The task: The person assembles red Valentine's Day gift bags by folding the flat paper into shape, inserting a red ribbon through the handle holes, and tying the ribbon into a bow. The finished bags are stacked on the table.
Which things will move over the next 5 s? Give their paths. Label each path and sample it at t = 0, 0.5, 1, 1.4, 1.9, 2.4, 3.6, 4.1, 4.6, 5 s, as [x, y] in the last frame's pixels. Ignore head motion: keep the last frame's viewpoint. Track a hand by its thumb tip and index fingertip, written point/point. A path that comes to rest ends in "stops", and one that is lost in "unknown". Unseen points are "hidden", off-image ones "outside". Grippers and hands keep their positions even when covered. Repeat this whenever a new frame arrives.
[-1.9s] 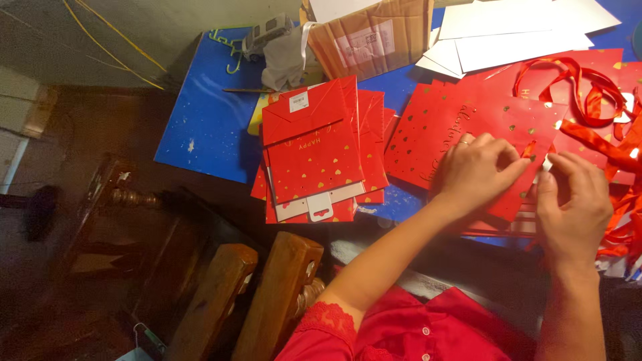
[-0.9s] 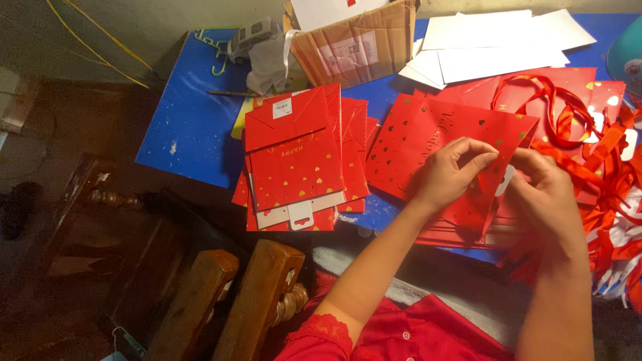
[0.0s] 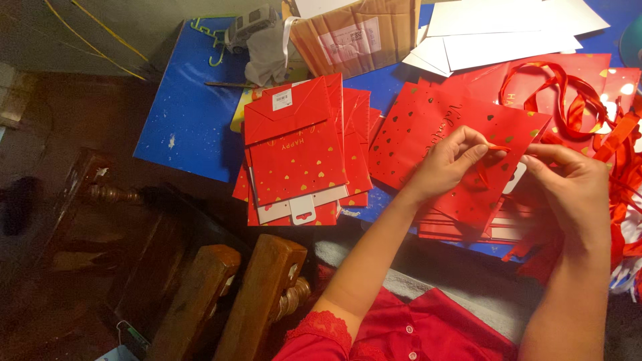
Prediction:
left hand: [485, 147]/[488, 148] [508, 156]/[505, 150] [506, 155]/[498, 143] [504, 154]/[501, 149] [506, 154]/[503, 151] [488, 139]/[485, 139] [501, 151]/[498, 141] [502, 153]/[502, 139] [509, 159]/[510, 151] [498, 156]/[496, 148]
right hand: [525, 159]/[525, 150] [527, 158]/[525, 159] [522, 154]/[521, 155] [531, 150]/[531, 155] [552, 137]/[552, 141] [531, 148]/[530, 152] [521, 157]/[526, 154] [510, 157]/[524, 140] [529, 165]/[524, 155] [491, 152]/[485, 152]

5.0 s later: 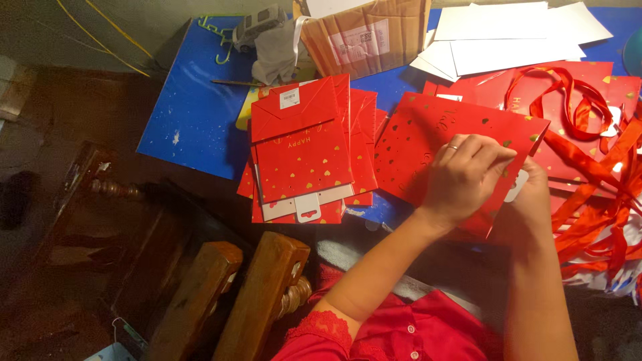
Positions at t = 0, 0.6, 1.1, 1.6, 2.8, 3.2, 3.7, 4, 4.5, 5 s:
red satin ribbon handle: [500, 158] [492, 155] [492, 154] [481, 141] [481, 141] [478, 139] [479, 150] [475, 142] [473, 146] [488, 156]
left hand: [509, 159]/[508, 151] [495, 159]/[498, 148] [504, 162]/[502, 143] [478, 142]/[474, 142] [482, 139]/[480, 137] [479, 137]/[476, 133] [498, 153]/[491, 140] [483, 140]/[477, 140] [490, 149]/[478, 132] [502, 161]/[503, 148]
right hand: [501, 155]/[495, 155] [495, 158]/[494, 147] [507, 151]/[510, 137] [494, 151]/[500, 135] [492, 155]/[504, 139] [506, 156]/[506, 150] [504, 157]/[502, 151] [505, 158]/[503, 154] [508, 152]/[505, 151] [518, 148]/[523, 142]

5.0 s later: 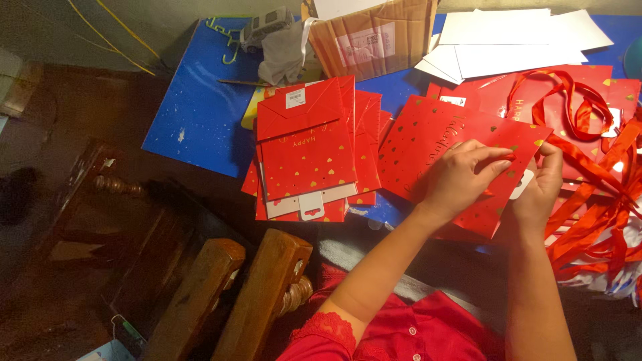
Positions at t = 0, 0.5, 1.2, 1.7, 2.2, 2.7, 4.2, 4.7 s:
red satin ribbon handle: [495, 159] [500, 154] [486, 150] [488, 156] [493, 157] [486, 160] [488, 157] [484, 155]
left hand: [509, 165]/[510, 152] [501, 157]/[496, 154] [499, 154]/[493, 140] [504, 163]/[504, 150] [499, 160]/[495, 156] [494, 167]/[488, 163] [493, 164]/[484, 162] [493, 163]/[485, 158]
right hand: [524, 152]/[529, 147] [515, 153]/[517, 154] [516, 156]/[517, 153] [509, 158]/[512, 152] [506, 157]/[510, 150] [503, 160]/[508, 151] [494, 161]/[503, 151] [496, 161]/[494, 148]

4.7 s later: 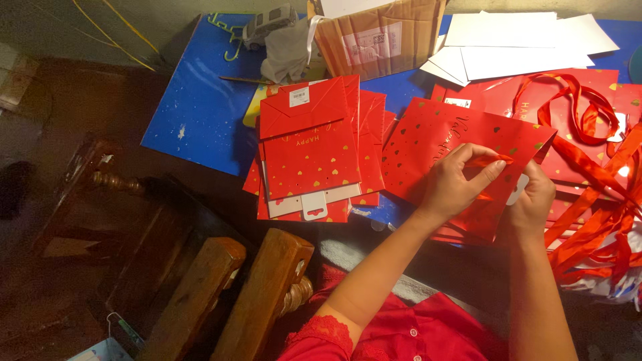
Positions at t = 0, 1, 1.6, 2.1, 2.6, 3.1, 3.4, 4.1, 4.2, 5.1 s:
red satin ribbon handle: [492, 158] [499, 160] [507, 167] [507, 165] [507, 171] [501, 169] [512, 169] [495, 163] [494, 164] [485, 157]
left hand: [501, 166]/[492, 161] [503, 163]/[501, 159] [497, 171]/[493, 165] [498, 165]/[495, 159] [496, 177]/[491, 175] [486, 176]/[482, 173] [505, 178]/[499, 171] [506, 172]/[505, 157] [510, 171]/[508, 159] [487, 160]/[486, 155]

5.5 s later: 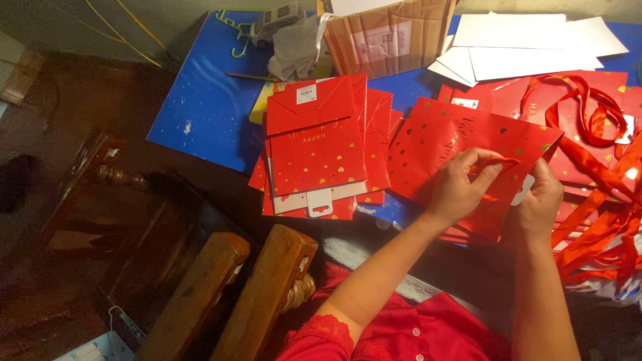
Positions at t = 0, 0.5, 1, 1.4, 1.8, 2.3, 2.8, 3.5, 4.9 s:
left hand: [499, 164]/[498, 158] [500, 167]/[497, 160] [499, 170]/[497, 163] [499, 168]/[494, 163] [507, 171]/[504, 163] [511, 171]/[508, 160] [509, 172]/[506, 160] [504, 176]/[502, 170] [506, 166]/[503, 162]

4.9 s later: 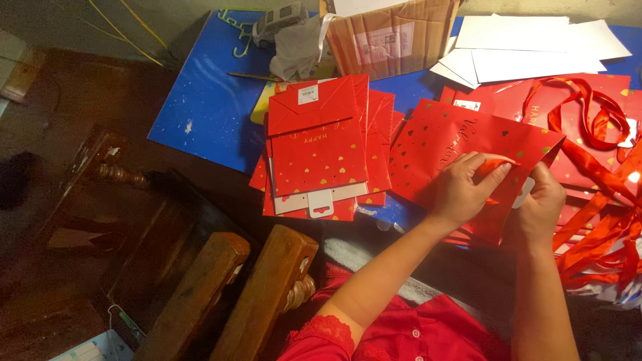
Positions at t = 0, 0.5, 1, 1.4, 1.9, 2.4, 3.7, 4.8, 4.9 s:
red satin ribbon handle: [494, 163] [490, 160] [493, 159] [505, 164] [487, 169] [485, 170] [471, 171] [416, 142] [426, 145]
left hand: [507, 167]/[504, 164] [503, 161]/[501, 158] [505, 164]/[500, 157] [527, 171]/[521, 164] [514, 163]/[507, 164] [512, 162]/[505, 161] [492, 147]/[490, 152] [508, 210]/[499, 197] [506, 206]/[494, 199]
right hand: [511, 171]/[511, 161] [510, 173]/[512, 167] [514, 175]/[516, 164] [523, 176]/[523, 171] [524, 167]/[526, 162] [520, 165]/[524, 163] [559, 171]/[534, 162] [525, 204]/[539, 180] [523, 206]/[529, 187]

